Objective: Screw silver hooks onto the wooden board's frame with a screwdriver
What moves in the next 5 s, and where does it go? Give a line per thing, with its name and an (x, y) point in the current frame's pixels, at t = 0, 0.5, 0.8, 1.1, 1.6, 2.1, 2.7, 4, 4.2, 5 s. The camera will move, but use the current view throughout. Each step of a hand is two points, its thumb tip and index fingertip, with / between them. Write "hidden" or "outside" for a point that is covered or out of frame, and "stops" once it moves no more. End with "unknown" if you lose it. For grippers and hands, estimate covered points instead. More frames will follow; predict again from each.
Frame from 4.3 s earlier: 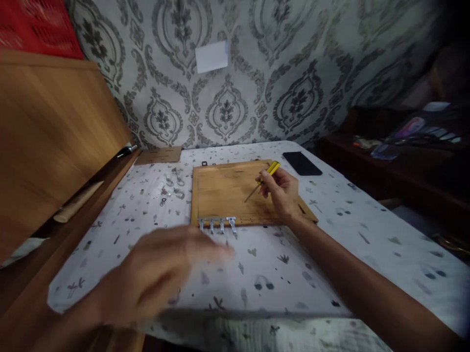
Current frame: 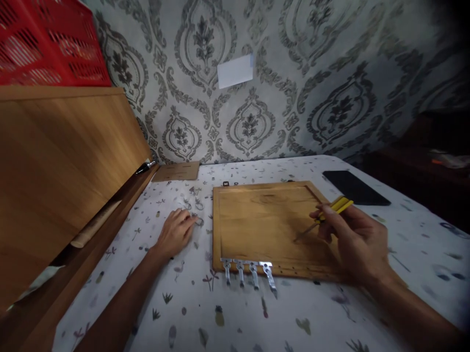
yellow and black screwdriver: (328, 214) (328, 215) (327, 215) (327, 216) (327, 218) (314, 221) (254, 228) (360, 330) (342, 309) (321, 299)
silver metal hook: (198, 220) (197, 220) (198, 220) (197, 221) (198, 225) (201, 226) (203, 227) (274, 270) (298, 283) (286, 276)
left hand: (192, 222)/(198, 221) (193, 223)/(199, 224) (194, 223)/(199, 225) (193, 223)/(198, 226) (193, 227)/(200, 229) (200, 228)/(199, 233) (198, 229)/(201, 230) (272, 267)/(283, 274) (265, 256)/(277, 264) (277, 275)/(282, 277)
right hand: (317, 203)/(315, 211) (318, 203)/(318, 211) (316, 204)/(315, 210) (316, 203)/(316, 211) (315, 207)/(315, 212) (298, 212)/(302, 217) (235, 227)/(246, 232) (309, 306)/(320, 318) (302, 289)/(310, 293) (285, 286)/(297, 292)

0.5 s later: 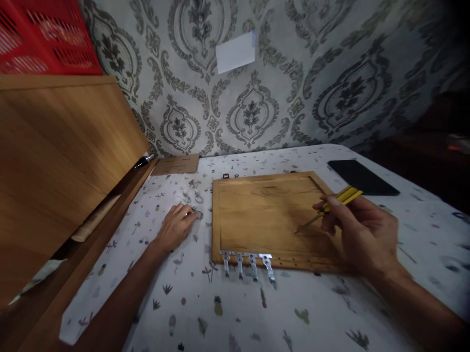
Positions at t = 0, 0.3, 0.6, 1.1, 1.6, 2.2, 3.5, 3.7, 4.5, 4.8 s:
yellow and black screwdriver: (332, 206) (331, 207) (331, 207) (331, 209) (318, 213) (254, 220) (362, 322) (344, 301) (322, 291) (335, 293)
silver metal hook: (197, 213) (197, 213) (197, 214) (198, 218) (200, 220) (202, 220) (274, 263) (298, 275) (286, 268) (285, 270)
left hand: (193, 217)/(199, 217) (194, 216)/(199, 218) (193, 216)/(198, 219) (193, 220)/(199, 222) (199, 221)/(199, 226) (197, 222)/(201, 223) (272, 260)/(282, 266) (265, 249)/(277, 256) (277, 267)/(282, 268) (279, 270)/(281, 268)
right hand: (322, 194)/(322, 202) (320, 194)/(319, 202) (320, 194)/(320, 202) (318, 198)/(319, 203) (300, 204)/(305, 209) (234, 220)/(245, 225) (309, 298)/(320, 309) (302, 281)/(310, 285) (285, 279)/(296, 284) (294, 275)/(301, 278)

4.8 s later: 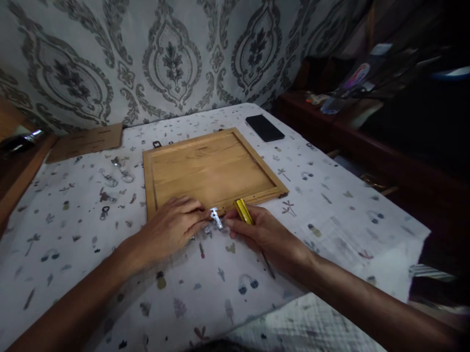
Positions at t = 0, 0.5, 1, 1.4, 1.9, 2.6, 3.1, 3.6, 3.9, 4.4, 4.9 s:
yellow and black screwdriver: (248, 221) (240, 206) (245, 181) (242, 187) (234, 190) (235, 185) (239, 186) stops
left hand: (210, 221)/(214, 218) (211, 219)/(214, 218) (211, 218)/(213, 219) (211, 218)/(214, 219) (210, 217)/(213, 219) (161, 207)/(167, 214) (194, 210)/(207, 217) (195, 211)/(206, 219) (194, 210)/(213, 215) (139, 184)/(160, 182) (77, 204)/(90, 199)
right hand: (221, 220)/(227, 220) (213, 206)/(224, 216) (236, 170)/(234, 194) (228, 177)/(235, 210) (214, 183)/(225, 203) (218, 174)/(225, 195) (223, 174)/(227, 196) (225, 173)/(228, 195) (224, 173)/(228, 196) stops

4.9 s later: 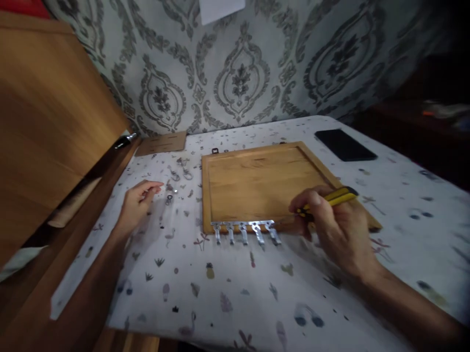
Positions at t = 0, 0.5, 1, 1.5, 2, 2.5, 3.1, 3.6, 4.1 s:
left hand: (158, 188)/(164, 187) (201, 227)/(203, 212) (219, 241)/(219, 215) (223, 243)/(222, 218) (233, 243)/(224, 217) (233, 247)/(224, 216) (245, 242)/(237, 219) (246, 243)/(237, 221) (213, 213)/(215, 200)

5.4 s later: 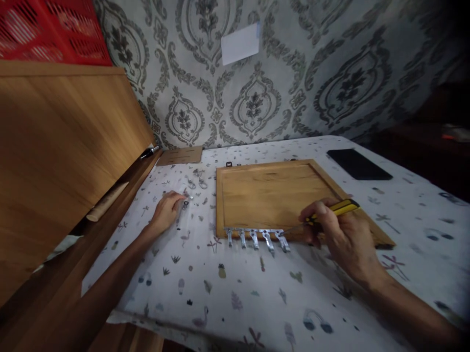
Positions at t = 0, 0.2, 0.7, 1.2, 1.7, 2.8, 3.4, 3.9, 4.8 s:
left hand: (179, 200)/(187, 201) (186, 203)/(194, 204) (195, 205)/(197, 211) (193, 209)/(194, 213) (200, 223)/(197, 226) (272, 220)/(276, 226) (272, 227)/(278, 235) (275, 229)/(279, 237) (276, 230)/(281, 239)
right hand: (313, 199)/(304, 221) (313, 199)/(304, 221) (318, 202)/(306, 223) stops

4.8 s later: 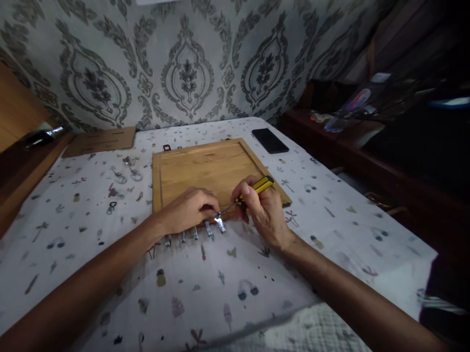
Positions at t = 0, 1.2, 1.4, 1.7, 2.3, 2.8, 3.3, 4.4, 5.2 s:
yellow and black screwdriver: (250, 193) (250, 192) (250, 192) (250, 192) (253, 184) (241, 186) (238, 186) (224, 186) (227, 185)
left hand: (213, 212)/(217, 220) (189, 211)/(211, 219) (193, 213)/(212, 221) (194, 215)/(212, 221) (201, 219)/(207, 227) (196, 219)/(205, 229) (198, 218)/(207, 228) (192, 218)/(206, 228) (193, 216)/(206, 226)
right hand: (241, 182)/(237, 202) (241, 181)/(237, 203) (241, 181)/(237, 203) (241, 181)/(237, 203) (243, 170)/(236, 194) (229, 171)/(229, 195) (224, 174)/(228, 198) (204, 196)/(217, 183) (224, 188)/(219, 183)

